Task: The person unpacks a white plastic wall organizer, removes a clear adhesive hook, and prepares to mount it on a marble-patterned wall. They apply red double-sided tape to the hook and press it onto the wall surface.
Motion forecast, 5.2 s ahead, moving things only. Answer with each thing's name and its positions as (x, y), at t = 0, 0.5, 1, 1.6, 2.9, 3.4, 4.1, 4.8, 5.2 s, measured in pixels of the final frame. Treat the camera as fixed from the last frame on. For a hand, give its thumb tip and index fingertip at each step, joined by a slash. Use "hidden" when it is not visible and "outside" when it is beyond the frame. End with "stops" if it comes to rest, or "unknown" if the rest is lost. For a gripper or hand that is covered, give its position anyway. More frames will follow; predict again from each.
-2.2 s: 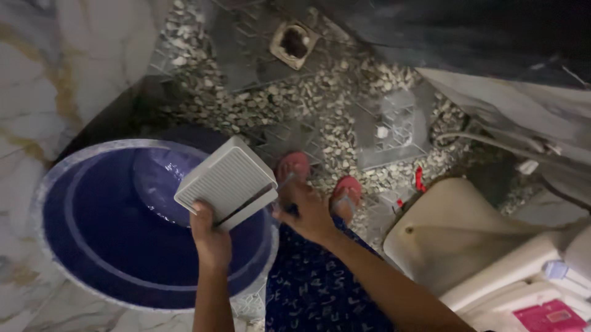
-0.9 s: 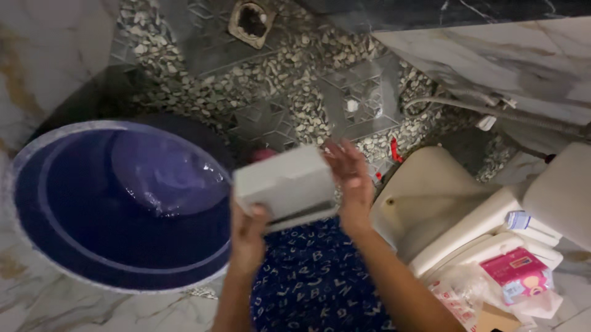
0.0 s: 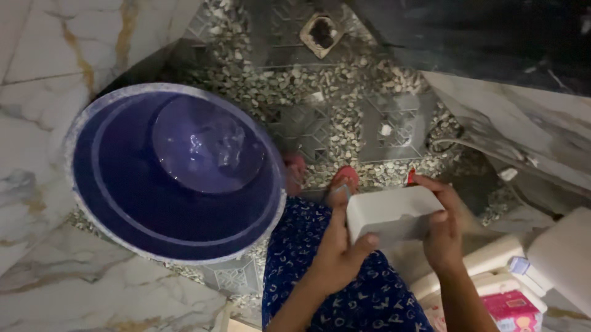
white plastic organizer box with ribbed lid: (394, 217) (373, 217) (292, 207) (281, 229) hidden hidden hidden hidden hidden
clear square adhesive hook: (316, 98) (316, 98) (339, 118) (381, 155) hidden hidden hidden hidden hidden
left hand: (377, 236)/(361, 201) (363, 239)/(347, 219) (284, 226)/(268, 217) (267, 251)/(255, 229) unknown
right hand: (444, 213)/(419, 184) (407, 175)/(383, 166) (304, 86)/(328, 77) (378, 151)/(382, 157) unknown

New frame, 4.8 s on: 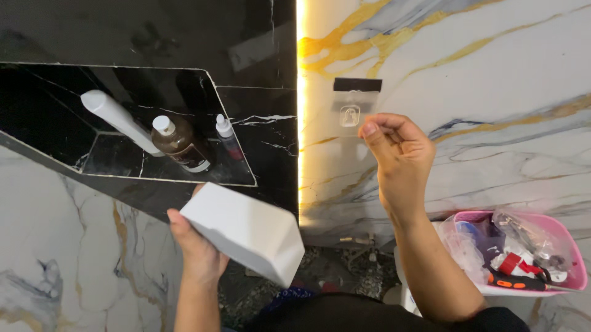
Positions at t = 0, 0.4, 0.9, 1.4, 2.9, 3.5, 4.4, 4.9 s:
white plastic organizer box with ribbed lid: (245, 232) (196, 269) (214, 270) (241, 250) (314, 219) (317, 217) (306, 237) (302, 242)
clear square adhesive hook: (349, 115) (358, 105) (353, 104) (353, 128) (338, 126) (336, 127) (325, 160) (317, 165)
left hand: (168, 216)/(221, 190) (141, 214)/(209, 215) (185, 210)/(239, 227) (253, 162)/(299, 182) (323, 130)/(356, 113) (320, 133)/(353, 117) (310, 162)/(347, 184) (303, 168)/(336, 189)
right hand: (369, 126)/(369, 120) (377, 112)/(378, 108) (372, 112)/(371, 108) (372, 142)/(373, 136) (378, 106)/(427, 103) (376, 105)/(421, 119) (398, 117)/(410, 107) (354, 131)/(381, 113)

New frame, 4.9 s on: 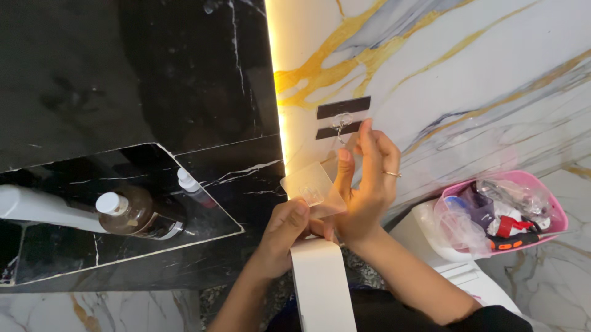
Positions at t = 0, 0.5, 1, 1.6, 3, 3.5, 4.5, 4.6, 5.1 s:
white plastic organizer box with ribbed lid: (323, 287) (321, 294) (315, 290) (299, 301) (309, 310) (309, 300) (366, 308) (366, 308) (391, 281)
clear square adhesive hook: (312, 193) (318, 191) (312, 193) (306, 196) (311, 189) (301, 195) (391, 210) (394, 213) (398, 193)
metal hook on clear pad with black tape strips: (343, 118) (343, 118) (343, 118) (340, 119) (340, 120) (334, 126) outside (585, 252) (541, 214)
left hand: (300, 202)/(338, 212) (305, 198)/(349, 211) (301, 200)/(342, 214) (293, 205)/(337, 221) (297, 199)/(342, 209) (290, 203)/(332, 208) (381, 217)/(407, 233) (384, 220)/(408, 235) (394, 201)/(412, 212)
right hand: (344, 147)/(368, 122) (362, 127)/(365, 129) (349, 134)/(370, 121) (359, 128)/(358, 135) (350, 124)/(358, 137) (367, 116)/(368, 143) outside/(589, 260) (588, 267)/(579, 268) (555, 221)/(543, 220)

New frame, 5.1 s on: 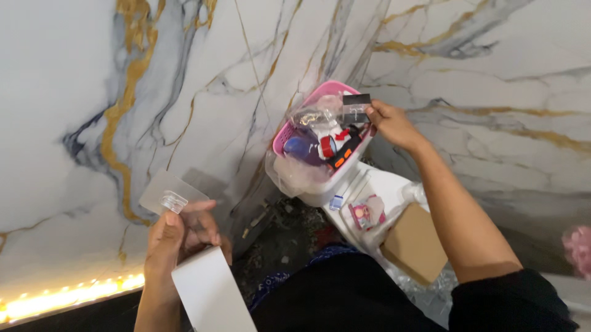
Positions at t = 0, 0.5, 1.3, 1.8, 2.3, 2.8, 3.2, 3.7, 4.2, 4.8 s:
white plastic organizer box with ribbed lid: (212, 292) (264, 250) (328, 210) (304, 212) (287, 269) (143, 319) (125, 299) (122, 310) (153, 266) (159, 284)
clear square adhesive hook: (173, 200) (215, 175) (263, 131) (231, 151) (209, 173) (153, 240) (113, 289) (144, 286) (159, 251) (179, 260)
left hand: (168, 215)/(210, 204) (214, 188)/(244, 181) (261, 139)/(286, 136) (223, 158)/(253, 158) (214, 222)/(245, 210) (69, 314)/(145, 242) (31, 274)/(112, 193) (2, 303)/(113, 201) (42, 252)/(136, 169) (54, 260)/(158, 180)
right hand: (366, 109)/(361, 112) (357, 99)/(359, 109) (355, 102)/(358, 101) (334, 87)/(334, 83) (222, 174)/(224, 170) (183, 236)/(182, 224) (168, 273)/(125, 290) (211, 272)/(157, 290) (198, 239)/(171, 249) (230, 255)/(199, 267)

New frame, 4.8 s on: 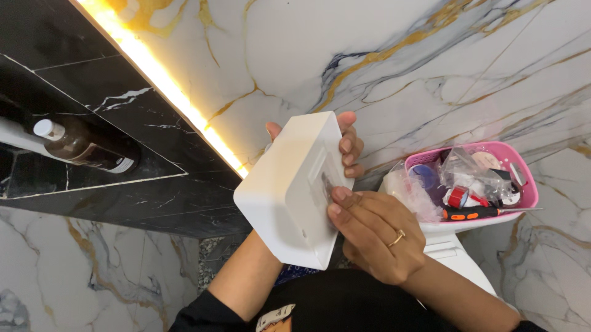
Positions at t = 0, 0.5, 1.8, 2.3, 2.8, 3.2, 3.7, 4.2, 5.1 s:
white plastic organizer box with ribbed lid: (295, 190) (296, 191) (264, 187) (269, 178) (334, 166) (410, 179) (523, 276) (511, 265) (505, 269)
clear square adhesive hook: (326, 185) (328, 184) (280, 169) (274, 175) (336, 168) (411, 183) (519, 282) (514, 271) (510, 277)
left hand: (258, 126)/(348, 124) (251, 132)/(344, 119) (255, 137)/(323, 138) (272, 129)/(340, 134) (361, 141)/(400, 154) (432, 165)/(468, 197) (491, 255)/(507, 200) (489, 235)/(501, 200) (479, 276)/(497, 205)
right hand: (356, 211)/(340, 201) (352, 209)/(339, 199) (275, 246)/(277, 183) (281, 232)/(279, 182) (395, 148)/(394, 114) (462, 180)/(453, 163) outside (571, 293)/outside outside

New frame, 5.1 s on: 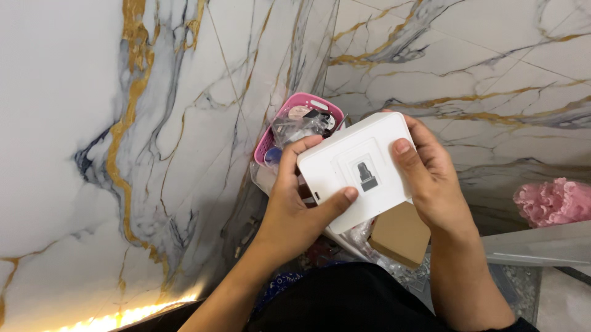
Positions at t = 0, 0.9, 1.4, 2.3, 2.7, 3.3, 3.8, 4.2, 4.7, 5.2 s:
white plastic organizer box with ribbed lid: (358, 172) (183, 260) (188, 253) (256, 226) (261, 223) (133, 317) outside outside outside (224, 309)
clear square adhesive hook: (365, 174) (177, 217) (212, 231) (264, 216) (273, 213) (236, 217) (34, 228) outside outside (241, 255)
left hand: (351, 193)/(319, 140) (236, 277)/(148, 254) (192, 327)/(203, 261) (195, 233)/(247, 199) (200, 222)/(256, 192) outside/(85, 261) outside outside outside (208, 248)/(246, 255)
right hand: (398, 140)/(387, 116) (207, 262)/(202, 212) (190, 246)/(158, 210) (262, 196)/(258, 188) (280, 198)/(275, 191) (244, 190)/(232, 191) (52, 215)/outside outside outside (230, 243)/(222, 243)

